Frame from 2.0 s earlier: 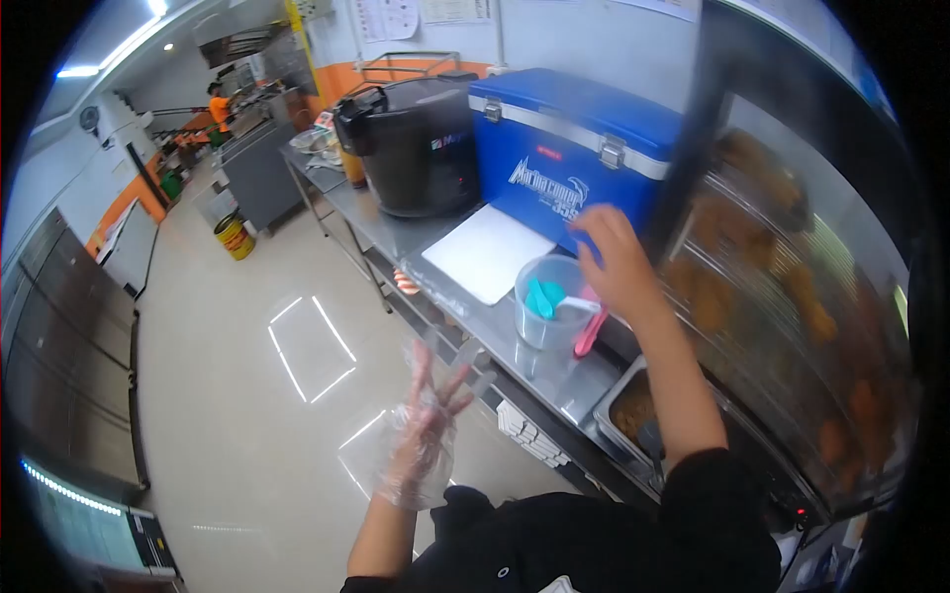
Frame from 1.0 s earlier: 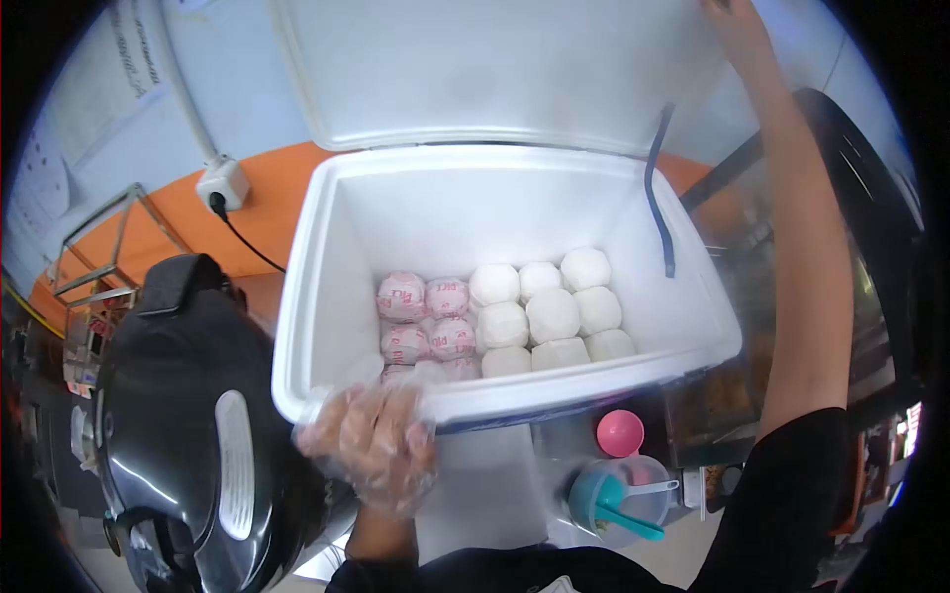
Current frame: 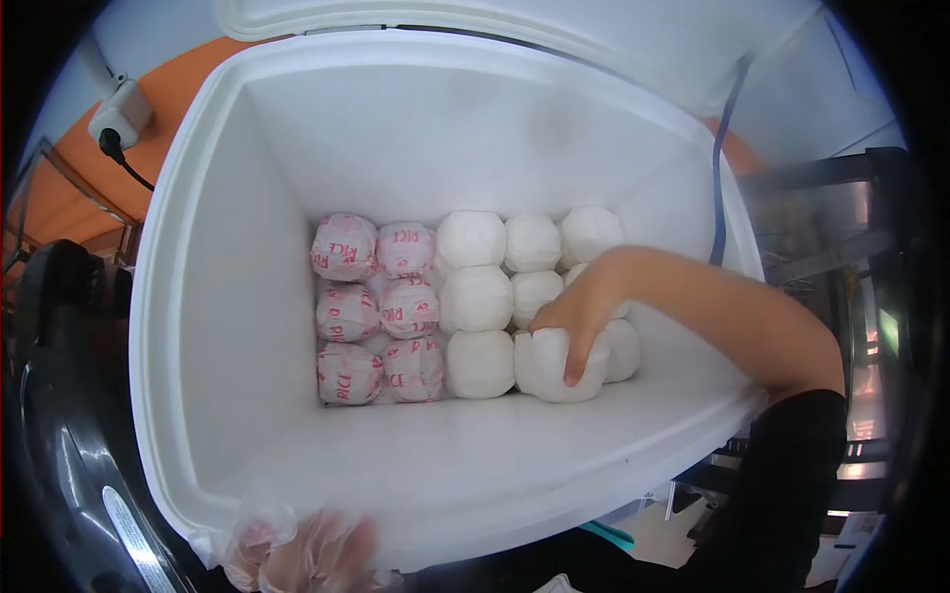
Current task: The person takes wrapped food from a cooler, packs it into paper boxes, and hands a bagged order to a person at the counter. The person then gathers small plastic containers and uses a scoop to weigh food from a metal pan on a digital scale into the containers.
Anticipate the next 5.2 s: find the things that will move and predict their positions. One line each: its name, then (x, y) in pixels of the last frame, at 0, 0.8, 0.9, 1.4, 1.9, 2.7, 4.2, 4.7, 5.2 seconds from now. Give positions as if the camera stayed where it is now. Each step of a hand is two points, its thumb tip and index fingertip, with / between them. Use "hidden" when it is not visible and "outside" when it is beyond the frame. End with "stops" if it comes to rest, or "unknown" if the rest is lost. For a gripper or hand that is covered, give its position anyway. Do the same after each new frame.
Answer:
blue cooler lid with white underside: (520, 18) outside outside (794, 28) (835, 481) hidden hidden hidden hidden
white paper-wrapped rice ball: (566, 365) (866, 198) hidden outside (764, 568) (785, 453) (792, 383) stops
white paper-wrapped rice ball: (528, 365) (803, 120) hidden (743, 577) (766, 549) (782, 444) (788, 383) stops
blue paper takeaway box: hidden hidden hidden (788, 360) (788, 360) (788, 360) (833, 379) (826, 421) (820, 404)

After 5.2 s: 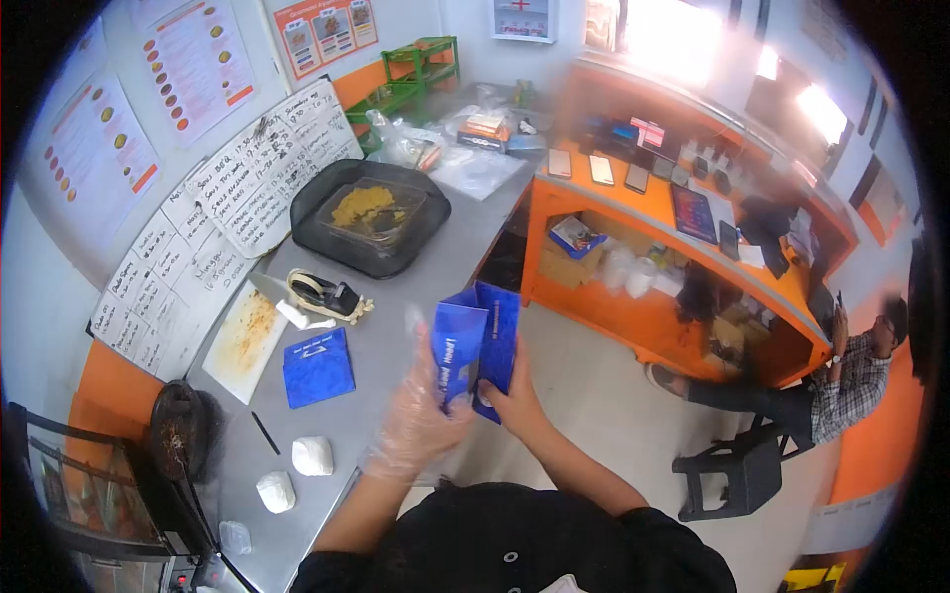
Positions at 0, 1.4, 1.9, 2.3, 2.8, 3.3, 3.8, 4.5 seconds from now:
blue paper takeaway box: (475, 350) (567, 302) (610, 238) (625, 208) (557, 187) (494, 171) (468, 163) (476, 168)
left hand: (456, 397)/(413, 323) (535, 274)/(536, 239) (592, 198)/(600, 193) (607, 157)/(602, 161) (542, 165)/(538, 160) (468, 146)/(472, 141) (442, 145)/(442, 138) (450, 151)/(449, 143)
right hand: (475, 386)/(509, 332) (623, 320)/(627, 300) (646, 228)/(638, 211) (665, 193)/(657, 183) (583, 159)/(571, 145) (497, 108)/(500, 86) (479, 109)/(476, 99) (403, 130)/(389, 115)

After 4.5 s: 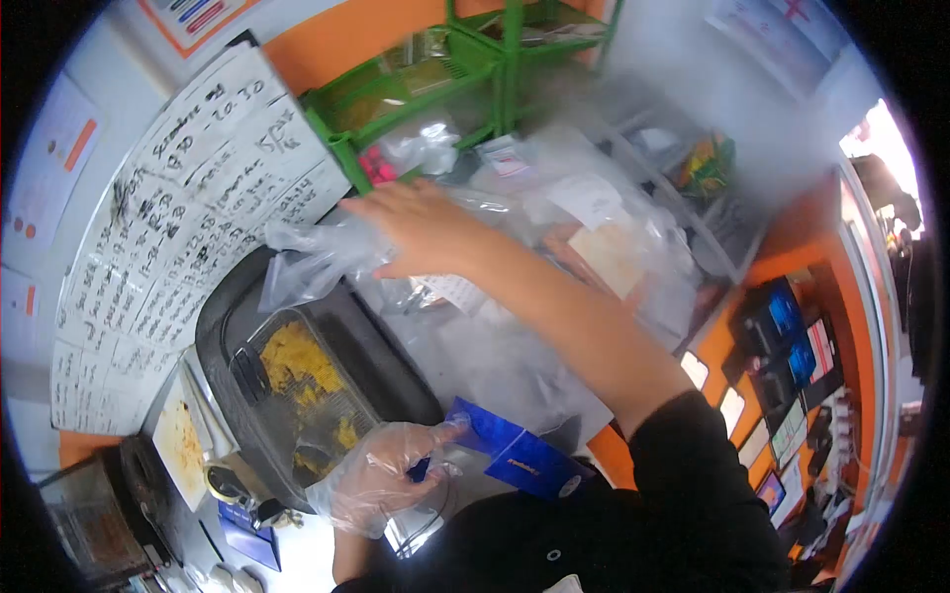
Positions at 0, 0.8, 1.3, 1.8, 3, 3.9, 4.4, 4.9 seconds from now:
blue paper takeaway box: (502, 460) (587, 544) (690, 541) (759, 544) (837, 500) (854, 514) (766, 410) (781, 408)
clear plastic order bag with receipt: (416, 267) (732, 402) (774, 561) (809, 540) (826, 440) (818, 435) (821, 477) (825, 508)
left hand: (442, 468)/(457, 431) (537, 571)/(543, 531) (690, 543)/(689, 504) (768, 538)/(767, 513) (846, 475)/(863, 465) (872, 491)/(872, 483) (810, 374)/(813, 311) (818, 372)/(821, 316)
right hand: (383, 265)/(354, 206) (829, 442)/(833, 389) (811, 567)/(820, 552) (839, 550)/(847, 531) (863, 476)/(868, 455) (864, 451)/(857, 422) (855, 496)/(855, 479) (851, 526)/(856, 509)

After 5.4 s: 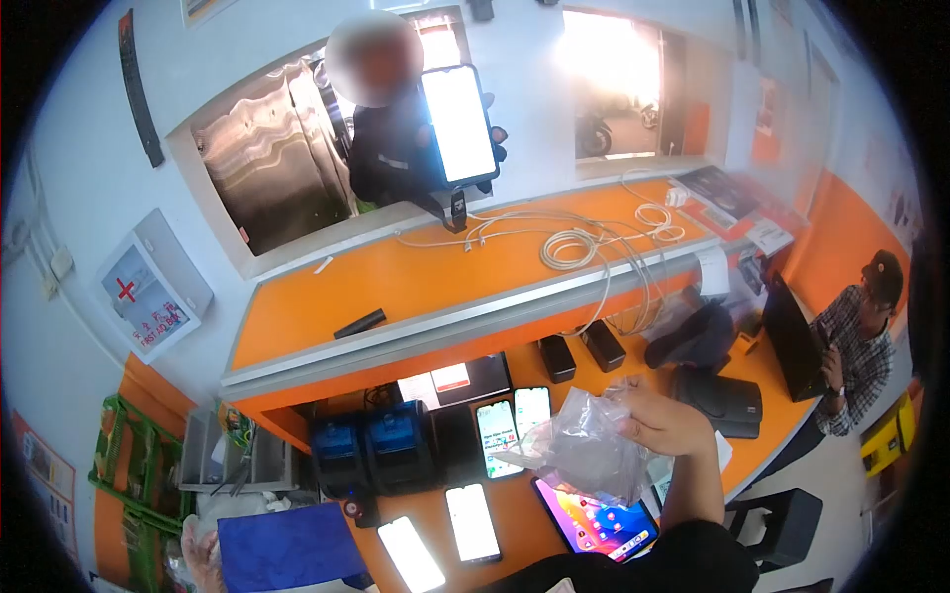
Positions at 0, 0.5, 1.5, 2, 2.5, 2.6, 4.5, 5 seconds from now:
blue paper takeaway box: (289, 549) (298, 552) (304, 560) (305, 573) outside outside outside hidden
clear plastic order bag with receipt: (591, 445) (597, 441) (599, 442) (601, 439) (578, 446) (559, 449) (250, 321) hidden
left hand: (214, 541)/(185, 518) (223, 540)/(193, 515) (227, 550)/(196, 523) (228, 568)/(201, 538) (206, 578)/(182, 554) (205, 583)/(182, 560) unknown
right hand: (612, 432)/(593, 408) (622, 428)/(608, 412) (621, 429)/(607, 412) (626, 423)/(613, 388) (518, 352)/(535, 312) (478, 344)/(505, 311) (227, 358)/(230, 335) unknown

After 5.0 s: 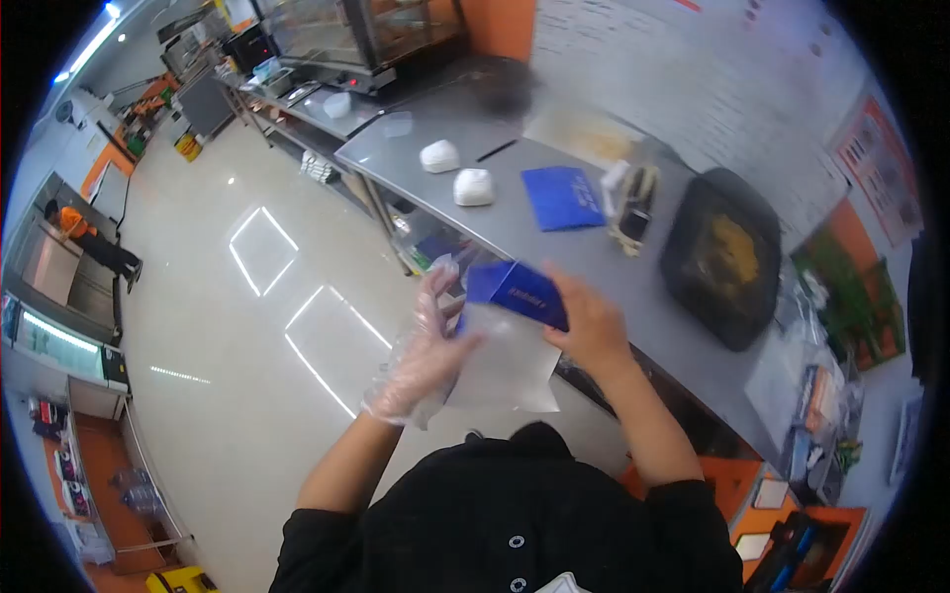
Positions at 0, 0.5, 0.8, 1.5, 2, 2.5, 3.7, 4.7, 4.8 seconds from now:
white paper-wrapped rice ball: (473, 187) (473, 187) (473, 187) (480, 180) (458, 112) (452, 124) stops
blue paper takeaway box: (508, 329) (390, 119) (433, 85) (450, 116) (479, 108) (471, 122) (476, 110) stops
blue paper takeaway box: (563, 197) (563, 197) (563, 197) (563, 197) (563, 197) (563, 197) (491, 180) (408, 88) (383, 84)
left hand: (480, 331)/(447, 269) (355, 126)/(327, 115) (398, 107)/(375, 91) (437, 97)/(441, 100) (446, 107)/(458, 103) (454, 118)/(460, 121) (462, 123)/(480, 119) (388, 75)/(393, 76) (374, 68)/(381, 68)
right hand: (553, 327)/(550, 264) (448, 132)/(459, 118) (438, 107)/(465, 117) (458, 183)/(498, 175) (438, 104)/(477, 106) (458, 120)/(472, 125) (461, 165)/(467, 155) (421, 132)/(430, 107) (421, 149)/(439, 125)

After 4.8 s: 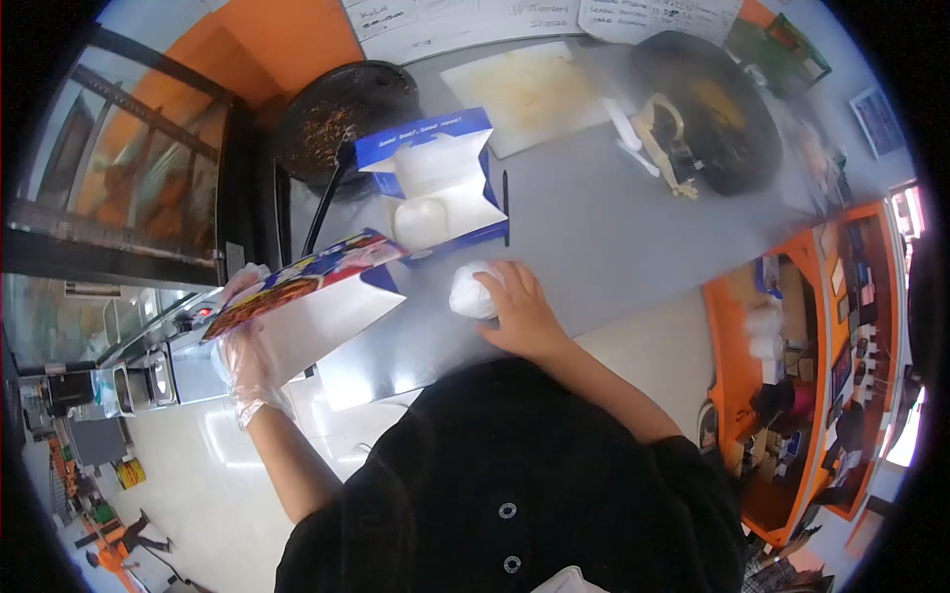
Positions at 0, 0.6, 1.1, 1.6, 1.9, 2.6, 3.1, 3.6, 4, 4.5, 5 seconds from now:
white paper-wrapped rice ball: (475, 291) (415, 391) (593, 273) (597, 247) (581, 192) (525, 199) hidden hidden hidden hidden hidden
blue paper takeaway box: (309, 307) (458, 297) (597, 268) (610, 240) (598, 177) (560, 177) stops
stack of small clear plastic containers: (232, 356) (232, 356) (232, 356) (232, 356) (232, 356) (232, 356) (232, 356) (234, 361) (247, 376) (262, 400) (342, 470)
left hand: (252, 300)/(249, 282) (369, 285)/(365, 249) (546, 259)/(539, 235) (557, 221)/(555, 207) (562, 210)/(544, 178) (289, 363)/(248, 363) (244, 387)/(198, 366) (243, 383)/(208, 358) (257, 395)/(217, 371) (266, 427)/(238, 384) (342, 477)/(339, 451)
right hand: (486, 320)/(481, 274) (503, 392)/(463, 305) (618, 280)/(628, 253) (657, 244)/(649, 232) (627, 188)/(631, 174) (474, 320)/(456, 302) (372, 301)/(386, 257) (382, 285)/(387, 276) (388, 280)/(386, 252) (270, 422)/(265, 407) (343, 480)/(338, 474)

